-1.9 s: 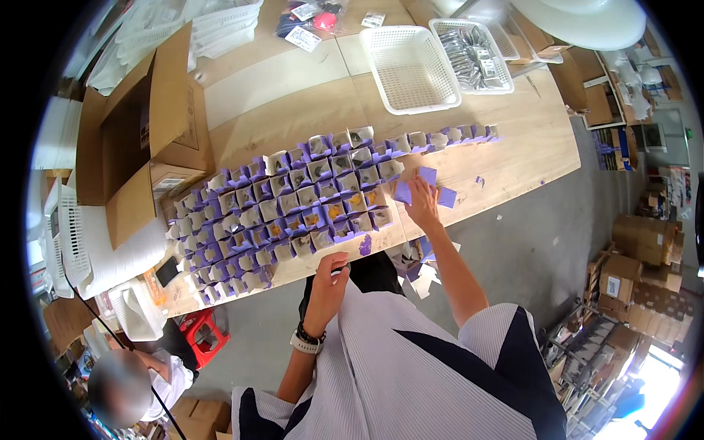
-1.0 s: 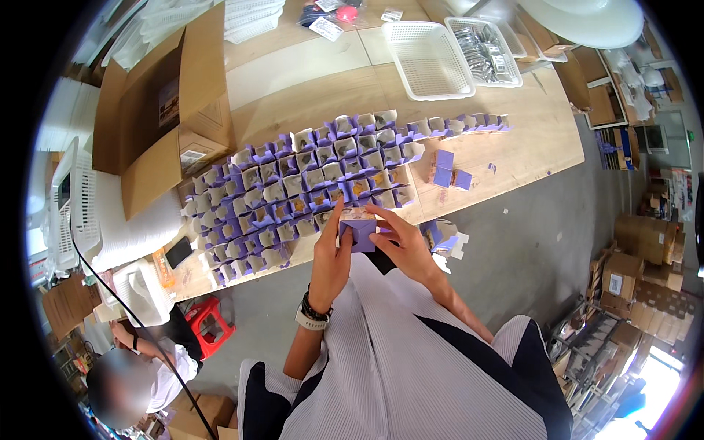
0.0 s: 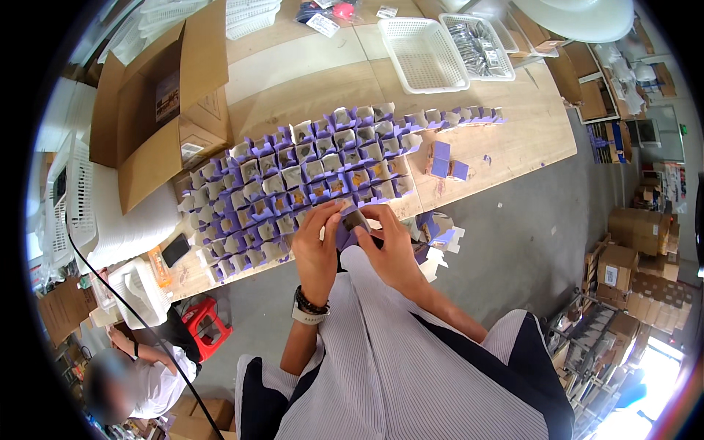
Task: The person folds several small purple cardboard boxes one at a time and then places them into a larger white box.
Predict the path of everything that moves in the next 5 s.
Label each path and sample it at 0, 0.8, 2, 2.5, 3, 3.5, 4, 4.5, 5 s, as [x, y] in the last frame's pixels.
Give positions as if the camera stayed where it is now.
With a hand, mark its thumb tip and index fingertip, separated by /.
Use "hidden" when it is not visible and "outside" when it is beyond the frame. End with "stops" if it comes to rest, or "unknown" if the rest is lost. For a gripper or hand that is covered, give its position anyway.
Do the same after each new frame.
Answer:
small purple cardboard box: [352, 228] [345, 220] [306, 247] [293, 243] stops
small purple cardboard box: [438, 167] [438, 167] [438, 167] [438, 167] [438, 167] [437, 166] [436, 167] [351, 222] [327, 247]
left hand: [337, 215]/[338, 206] [349, 228]/[330, 198] [308, 272]/[309, 268] [308, 263]/[302, 253] [309, 265]/[311, 258] [335, 258]/[337, 252] [337, 252]/[339, 244] [352, 227]/[346, 200] [329, 246]/[324, 215]
right hand: [357, 229]/[363, 210] [361, 227]/[365, 217] [322, 241]/[325, 246] [341, 234]/[338, 232] [456, 180]/[459, 163] [449, 176]/[455, 155] [441, 175]/[445, 156] [357, 238]/[366, 198] [341, 251]/[331, 216]

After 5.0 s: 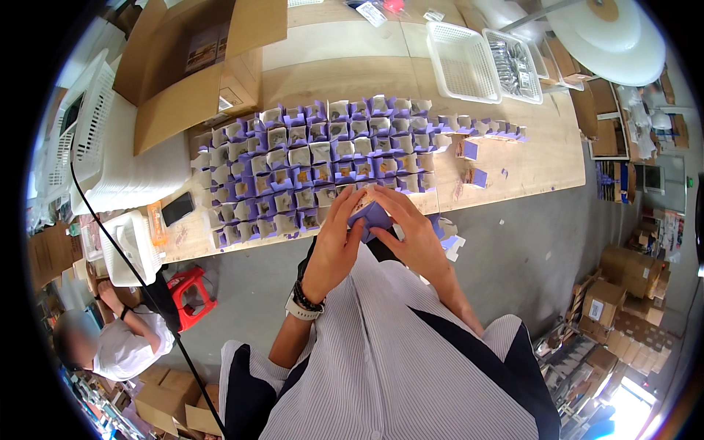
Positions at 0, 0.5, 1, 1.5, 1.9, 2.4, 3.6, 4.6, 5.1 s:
small purple cardboard box: [371, 219] [367, 233] [364, 237] [368, 237] [369, 225] [353, 221] [456, 166] [442, 160] [442, 160]
small purple cardboard box: [476, 177] [476, 177] [476, 177] [476, 177] [476, 177] [476, 177] [476, 177] [474, 182] [425, 188]
left hand: [361, 223]/[362, 190] [354, 230]/[362, 199] [365, 238]/[363, 206] [353, 222]/[353, 209] [352, 218]/[352, 201] [346, 230]/[343, 194] [362, 238]/[362, 216] [409, 214]/[410, 196] [413, 203]/[401, 170]
right hand: [374, 229]/[372, 192] [374, 240]/[366, 213] [383, 238]/[378, 216] [385, 223]/[385, 220] [376, 223]/[385, 206] [370, 222]/[370, 210] [462, 167]/[461, 173] [472, 191]/[480, 175] [411, 215]/[435, 180]

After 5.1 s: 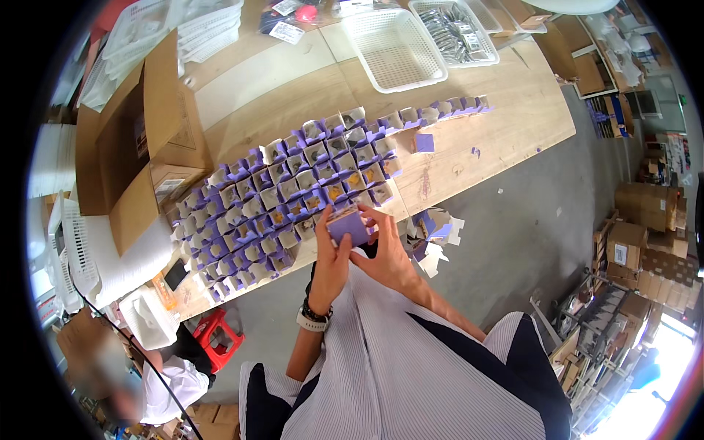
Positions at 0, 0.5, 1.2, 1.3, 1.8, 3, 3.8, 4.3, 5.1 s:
small purple cardboard box: [348, 228] [324, 265] [298, 288] [299, 291] [299, 292] [298, 292] [297, 295] [290, 294] [277, 279]
left hand: [349, 238]/[331, 207] [323, 271]/[312, 233] [300, 290]/[296, 261] [300, 291]/[297, 264] [310, 302]/[290, 272] [303, 304]/[289, 277] [304, 304]/[289, 279] [269, 285]/[272, 282] [275, 277]/[258, 270]
right hand: [352, 249]/[366, 208] [336, 266]/[324, 235] [317, 288]/[312, 259] [316, 290]/[312, 260] [316, 282]/[312, 253] [320, 284]/[312, 258] [312, 282]/[317, 277] [307, 287]/[304, 271] [299, 278]/[298, 271]

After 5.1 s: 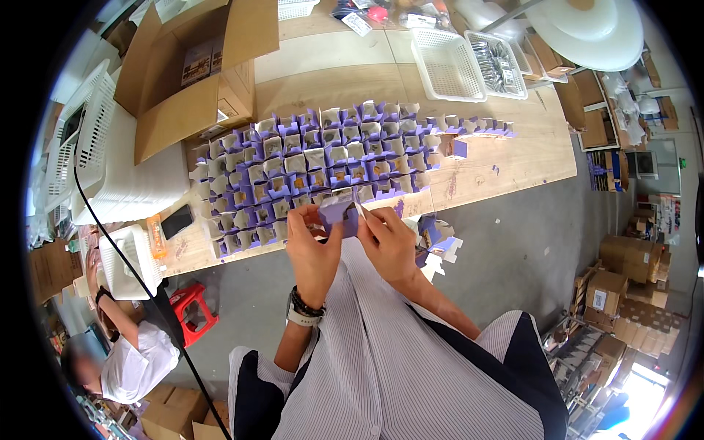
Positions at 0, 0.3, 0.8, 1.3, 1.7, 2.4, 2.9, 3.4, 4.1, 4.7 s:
small purple cardboard box: [340, 216] [344, 213] [347, 216] [349, 222] [352, 221] [392, 218] [438, 178] stops
small purple cardboard box: [456, 147] [456, 147] [456, 147] [456, 147] [456, 147] [456, 147] [456, 147] [456, 149] [418, 198] [379, 216]
left hand: [332, 217]/[315, 206] [325, 216]/[322, 205] [329, 220]/[327, 213] [327, 214]/[321, 215] [331, 215]/[325, 216] [372, 239]/[366, 230] [380, 231]/[379, 219] [392, 221]/[391, 209] [405, 206]/[400, 179] [367, 221]/[359, 184]
right hand: [362, 221]/[364, 212] [368, 215]/[368, 213] [367, 221]/[365, 209] [375, 239]/[372, 232] [372, 241]/[379, 237] [408, 217]/[410, 218] [441, 180]/[443, 182] [456, 166]/[460, 148] [417, 222]/[420, 186] [383, 227]/[381, 197]

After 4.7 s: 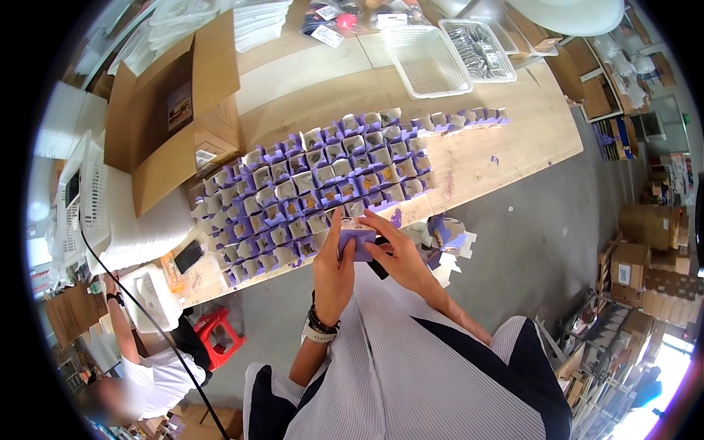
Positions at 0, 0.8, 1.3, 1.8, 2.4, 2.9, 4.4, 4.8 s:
small purple cardboard box: [356, 241] [360, 246] [371, 247] [365, 250] [346, 249] [338, 244] [397, 182] [409, 125]
left hand: [351, 244]/[336, 209] [345, 250]/[338, 222] [362, 255]/[355, 238] [345, 254]/[345, 250] [355, 257]/[337, 231] [331, 268]/[335, 225] [399, 167]/[389, 152] [395, 163]/[390, 147]
right hand: [368, 247]/[362, 218] [361, 259]/[367, 223] [398, 239]/[396, 242] [365, 255]/[377, 235] [367, 265]/[366, 239] [353, 270]/[359, 237] [421, 157]/[419, 151] [423, 104]/[423, 102]

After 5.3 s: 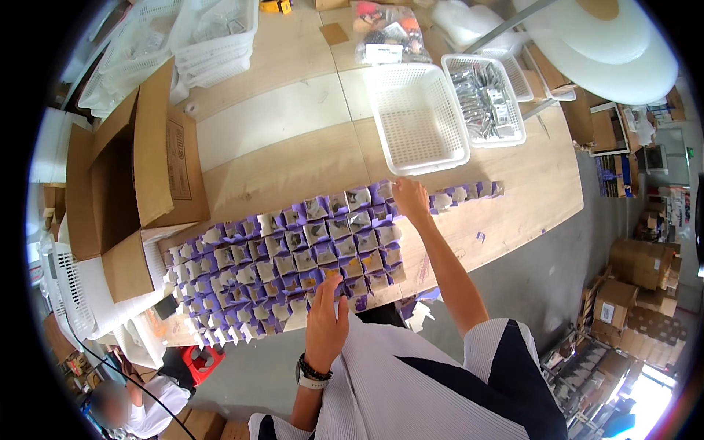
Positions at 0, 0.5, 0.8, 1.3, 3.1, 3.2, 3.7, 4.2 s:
empty white plastic basket: [417, 118] [420, 115] [414, 104] stops
large purple printed display box: hidden hidden hidden [113, 188] [99, 191] [93, 195] [231, 323] [380, 373]
left hand: [343, 299]/[339, 279] [332, 305]/[330, 287] [331, 311]/[328, 294] [283, 320]/[278, 305] [146, 267]/[128, 248] [144, 270]/[129, 250] [211, 366]/[192, 323] [303, 395]/[293, 344]
right hand: [396, 185]/[398, 184] [427, 168]/[429, 166] [424, 155]/[426, 154] [365, 209]/[365, 203] [99, 200]/[113, 167] [90, 206]/[106, 172] [252, 334]/[264, 284] [392, 397]/[437, 396]

